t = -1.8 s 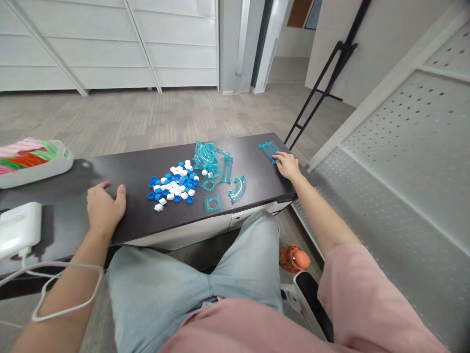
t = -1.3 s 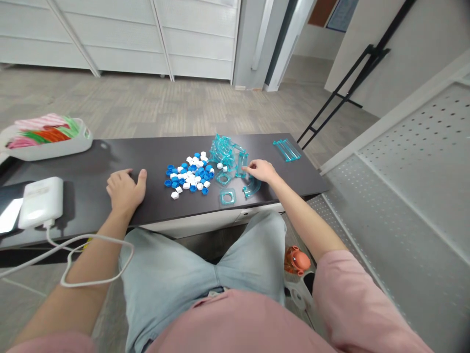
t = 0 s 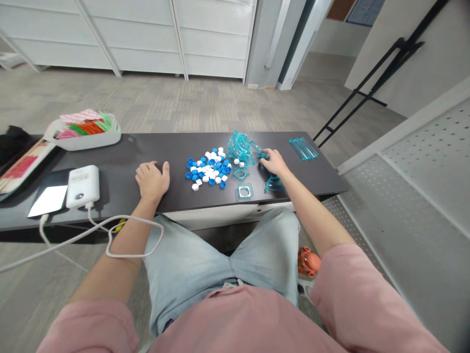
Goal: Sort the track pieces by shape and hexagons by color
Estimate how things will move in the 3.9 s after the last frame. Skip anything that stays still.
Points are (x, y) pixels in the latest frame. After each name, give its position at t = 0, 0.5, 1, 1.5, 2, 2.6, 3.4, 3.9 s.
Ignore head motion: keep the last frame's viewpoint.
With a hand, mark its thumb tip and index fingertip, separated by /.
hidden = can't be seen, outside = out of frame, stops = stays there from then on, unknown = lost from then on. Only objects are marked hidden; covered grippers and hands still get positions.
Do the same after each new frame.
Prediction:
straight teal track piece: (263, 158) (274, 153) (286, 147) (285, 162) (289, 151) (291, 148) (288, 144) (288, 144)

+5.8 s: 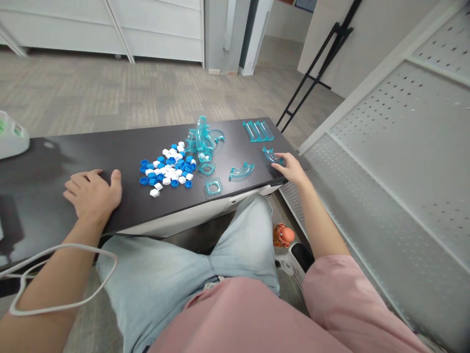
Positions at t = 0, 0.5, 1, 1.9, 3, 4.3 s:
curved teal track piece: (242, 173) (242, 173) (242, 173) (258, 166) (263, 172) (263, 172)
curved teal track piece: (272, 157) (269, 158) (265, 160) (273, 157) (268, 156) (283, 157)
right hand: (270, 163)/(271, 155) (264, 163)/(268, 154) (271, 162)/(265, 162) (259, 166)/(267, 158) (268, 166)/(265, 160) (274, 161)/(277, 160)

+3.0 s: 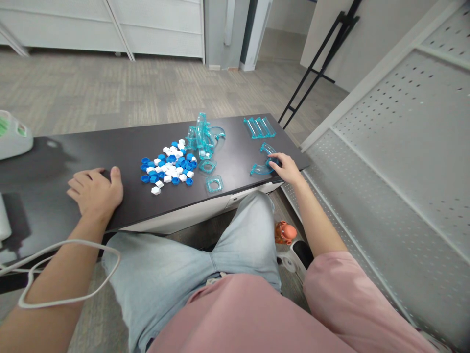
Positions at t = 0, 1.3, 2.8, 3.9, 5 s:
curved teal track piece: (261, 170) (261, 170) (279, 158) stops
curved teal track piece: (269, 153) (285, 154) (285, 151) (284, 149) (288, 153)
right hand: (269, 163)/(266, 157) (275, 158)/(279, 157) (274, 162)/(274, 159) (274, 157)/(276, 149) (217, 123)/(218, 121)

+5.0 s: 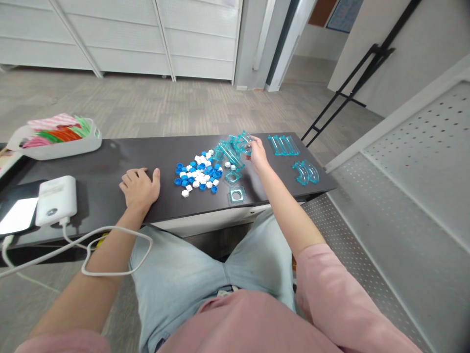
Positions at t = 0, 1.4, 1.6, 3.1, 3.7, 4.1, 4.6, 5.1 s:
curved teal track piece: (245, 143) (267, 168) (269, 172) (292, 172) stops
curved teal track piece: hidden (220, 193) (202, 191) (152, 198) (248, 207) (275, 189) (280, 174) (285, 172)
left hand: (155, 173)/(145, 171) (222, 184)/(219, 185) (204, 181)/(202, 182) (160, 204)/(150, 198) (238, 219)/(241, 214) (206, 200)/(191, 181) (155, 185)/(142, 177) (160, 184)/(147, 176)
right hand: (245, 138)/(245, 137) (267, 169)/(265, 160) (269, 173)/(267, 163) (292, 182)/(290, 180) (246, 212)/(244, 211) (269, 186)/(267, 186) (275, 176)/(276, 170) (255, 194)/(255, 180)

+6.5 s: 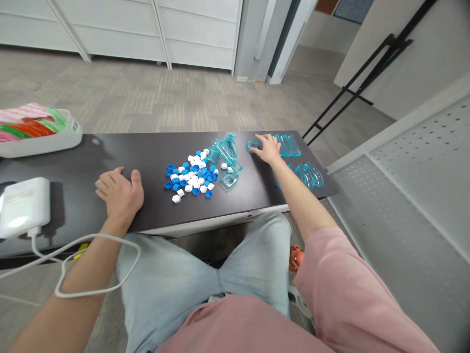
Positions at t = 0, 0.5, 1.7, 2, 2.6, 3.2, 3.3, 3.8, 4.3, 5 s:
square teal ring piece: (229, 180) (229, 183) (255, 167) (252, 164) (250, 149) (247, 146) (247, 146) (250, 150) stops
straight teal track piece: (228, 157) (228, 157) (228, 157) (228, 157) (228, 157) (228, 157) (228, 157) (228, 157) (222, 161) (273, 142)
left hand: (135, 175)/(121, 170) (139, 175)/(123, 170) (142, 175)/(129, 171) stops
right hand: (251, 147)/(254, 139) (231, 192)/(228, 181) (248, 163)/(257, 163) (251, 161)/(254, 155) (246, 157)/(247, 143) (243, 147)/(245, 137) (243, 146)/(244, 136) (229, 173)/(230, 157) (230, 161)/(228, 157) (275, 146)/(271, 143)

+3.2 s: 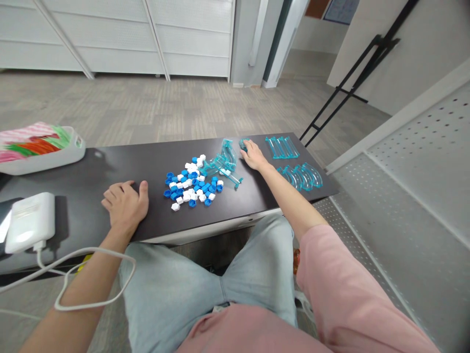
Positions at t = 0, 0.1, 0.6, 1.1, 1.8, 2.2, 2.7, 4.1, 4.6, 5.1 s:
straight teal track piece: (229, 176) (229, 176) (229, 176) (221, 164) (268, 144) (264, 147) (264, 147) (275, 144) stops
right hand: (241, 151)/(242, 141) (240, 150)/(242, 141) (227, 178)/(228, 163) (228, 167)/(225, 162) (271, 149)/(268, 146) (258, 155)/(259, 154) (253, 162)/(257, 156) (272, 167)/(278, 158) (284, 175)/(294, 166) (291, 171)/(300, 163)

